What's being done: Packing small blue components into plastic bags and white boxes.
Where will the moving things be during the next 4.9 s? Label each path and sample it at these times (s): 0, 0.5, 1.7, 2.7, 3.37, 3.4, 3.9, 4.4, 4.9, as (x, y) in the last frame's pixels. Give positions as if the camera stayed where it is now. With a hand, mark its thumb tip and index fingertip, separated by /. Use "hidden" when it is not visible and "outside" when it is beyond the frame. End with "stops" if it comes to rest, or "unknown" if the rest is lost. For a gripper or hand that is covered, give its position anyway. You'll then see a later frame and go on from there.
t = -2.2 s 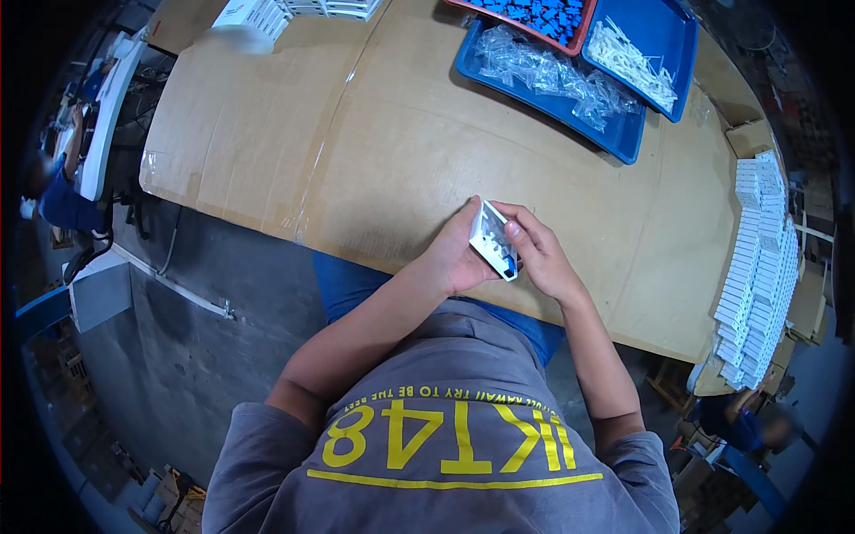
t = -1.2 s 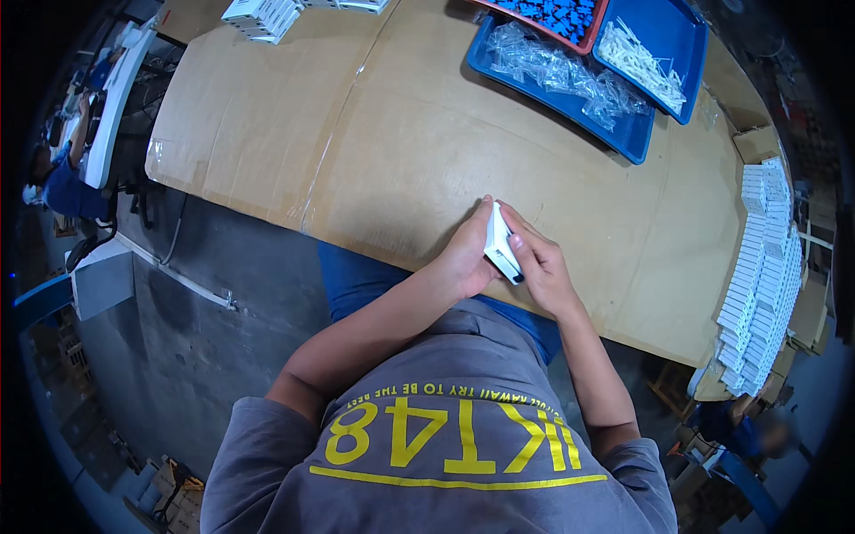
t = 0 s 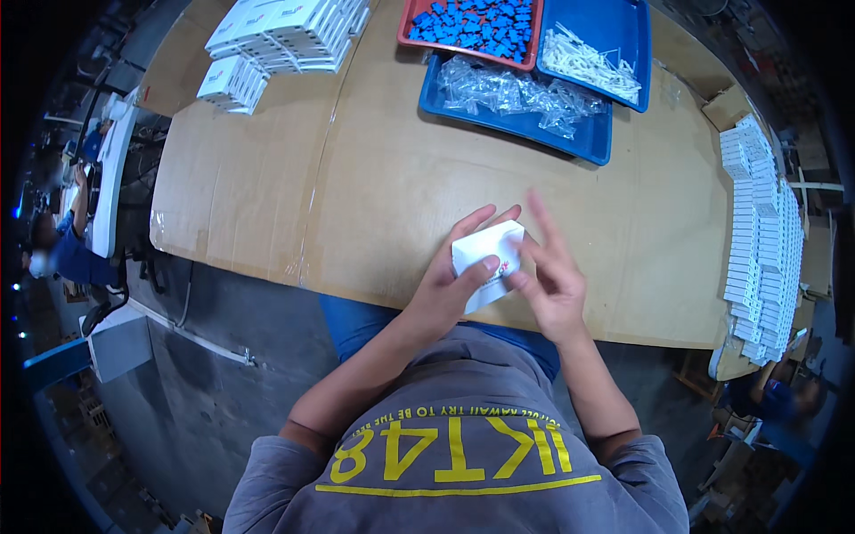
small white plastic box: (488, 263) (501, 275) (531, 285) (545, 315) (505, 265) (505, 263) (495, 240) (492, 250) (493, 260)
left hand: (495, 257)/(496, 213) (499, 296)/(507, 252) (519, 308)/(520, 262) (536, 336)/(543, 298) (500, 290)/(498, 256) (499, 287)/(496, 254) (495, 249)/(488, 222) (487, 262)/(485, 244) (487, 257)/(486, 241)
right hand: (505, 283)/(521, 219) (527, 280)/(521, 249) (534, 307)/(539, 265) (539, 332)/(553, 300) (517, 291)/(524, 254) (517, 291)/(523, 254) (504, 259)/(514, 233) (505, 259)/(505, 237) (502, 262)/(503, 246)

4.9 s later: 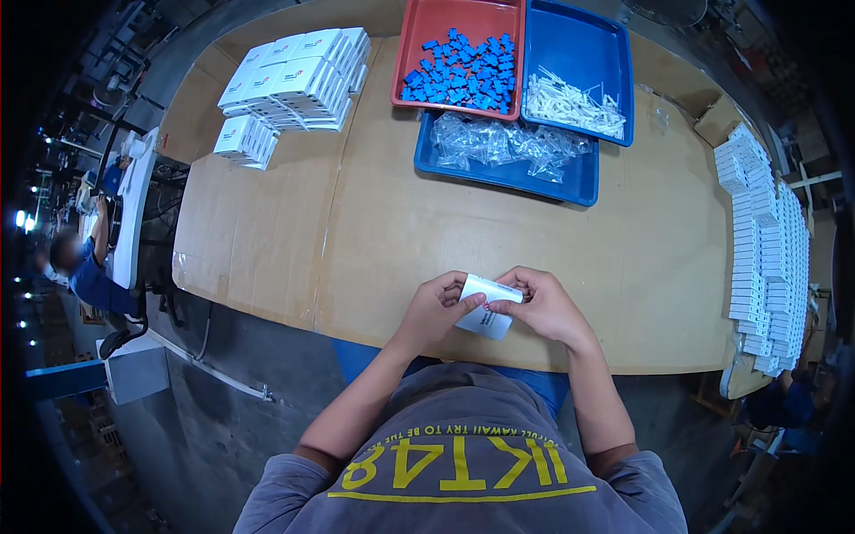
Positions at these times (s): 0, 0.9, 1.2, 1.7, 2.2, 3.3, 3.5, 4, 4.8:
small white plastic box: (488, 306) (478, 294) (477, 300) (482, 289) (483, 280) (476, 291) stops
left hand: (481, 304)/(481, 289) (472, 307)/(474, 290) (475, 316)/(475, 298) (467, 299)/(465, 281) (468, 295)/(465, 273) (472, 303)/(469, 283) stops
right hand: (495, 308)/(496, 293) (487, 302)/(487, 282) (486, 307)/(485, 291) (488, 297)/(493, 283) (488, 297)/(491, 273) (486, 300)/(486, 280) (483, 300)/(482, 284) (486, 300)/(491, 276) (485, 306)/(491, 272)

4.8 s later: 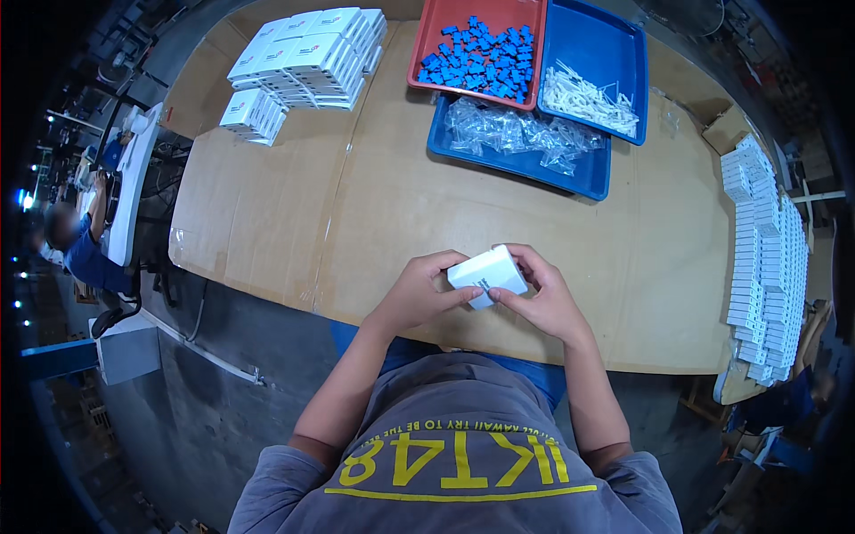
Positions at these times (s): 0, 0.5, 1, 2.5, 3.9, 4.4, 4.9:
small white plastic box: (486, 275) (493, 267) (491, 262) (693, 315) (762, 326) (763, 336) hidden
left hand: (474, 297)/(475, 271) (473, 280)/(473, 257) (474, 268)/(479, 255) (522, 282)/(521, 264) (555, 302)/(549, 282) (559, 305)/(554, 284) (564, 300)/(562, 283)
right hand: (493, 293)/(500, 259) (497, 285)/(502, 263) (506, 260)/(508, 243) (697, 322)/(699, 316) (763, 316)/(770, 327) (762, 324)/(767, 331) (746, 322)/(753, 318)

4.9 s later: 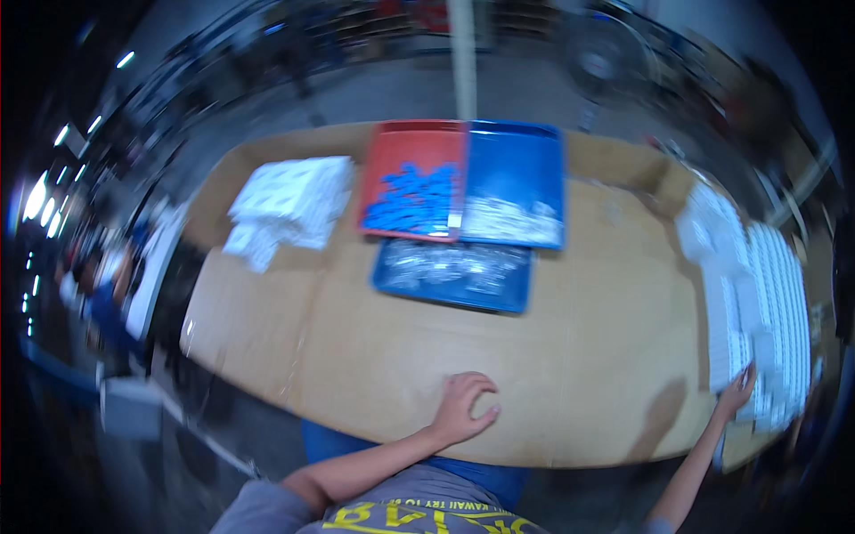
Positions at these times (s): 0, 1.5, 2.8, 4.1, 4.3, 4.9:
small white plastic box: hidden hidden (300, 154) (427, 364) (426, 365) (413, 378)
left hand: (504, 408)/(501, 393) (319, 308)/(313, 297) (325, 306)/(317, 293) (416, 375)/(439, 351) (416, 389)/(427, 346) (402, 359)/(435, 367)
right hand: (752, 379)/(760, 371) (328, 154)/(330, 154) (300, 160)/(303, 148) (425, 372)/(450, 326) (423, 379)/(445, 341) (398, 400)/(409, 355)

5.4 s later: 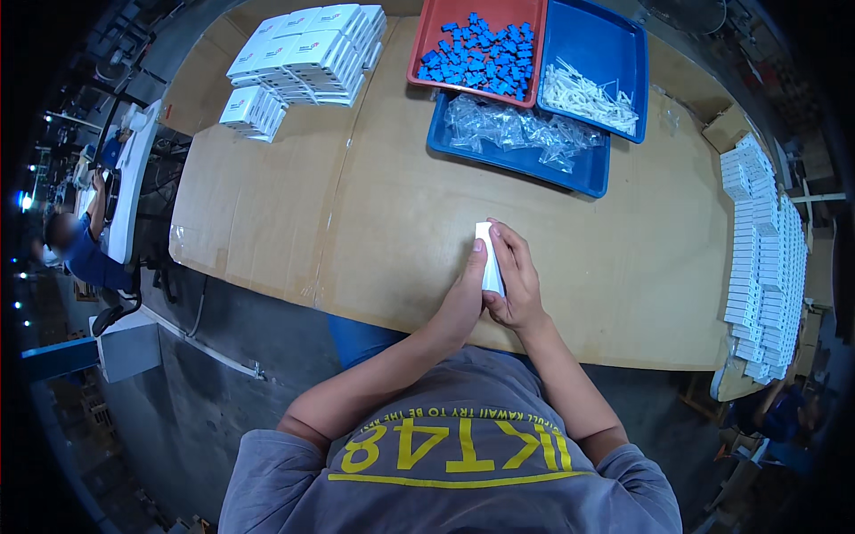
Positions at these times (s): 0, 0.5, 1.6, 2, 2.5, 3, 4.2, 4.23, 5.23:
small white plastic box: (489, 259) (489, 265) (479, 265) (479, 266) (490, 266) (484, 263) (468, 256) (466, 256) (470, 270)
left hand: (476, 243)/(502, 249) (483, 252)/(505, 266) (466, 244)/(493, 247) (468, 245)/(489, 248) (477, 247)/(497, 254) (471, 247)/(492, 245) (455, 269)/(461, 217) (451, 268)/(459, 214) (449, 288)/(471, 224)
right hand: (479, 295)/(492, 229) (491, 301)/(493, 237) (486, 292)/(480, 238) (491, 291)/(482, 238) (485, 302)/(491, 237) (501, 289)/(493, 231) (484, 289)/(483, 247) (487, 287)/(483, 245) (481, 306)/(462, 267)

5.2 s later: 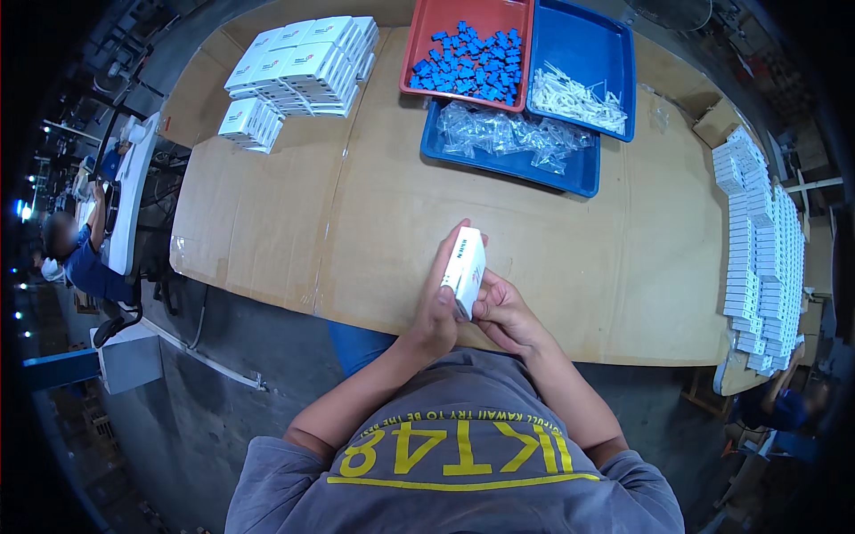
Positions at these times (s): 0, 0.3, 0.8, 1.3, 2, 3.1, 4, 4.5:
left hand: (443, 286)/(465, 227) (471, 298)/(455, 230) (461, 292)/(450, 234) (445, 301)/(451, 243) (434, 246)/(477, 243) (456, 246)/(486, 254) (457, 249)/(484, 255) (458, 253)/(485, 262)
right hand: (477, 306)/(458, 269) (473, 276)/(470, 245) (460, 279)/(461, 245) (470, 289)/(461, 254) (463, 314)/(471, 239) (465, 309)/(473, 242) (465, 310)/(471, 245) (471, 314)/(471, 250)

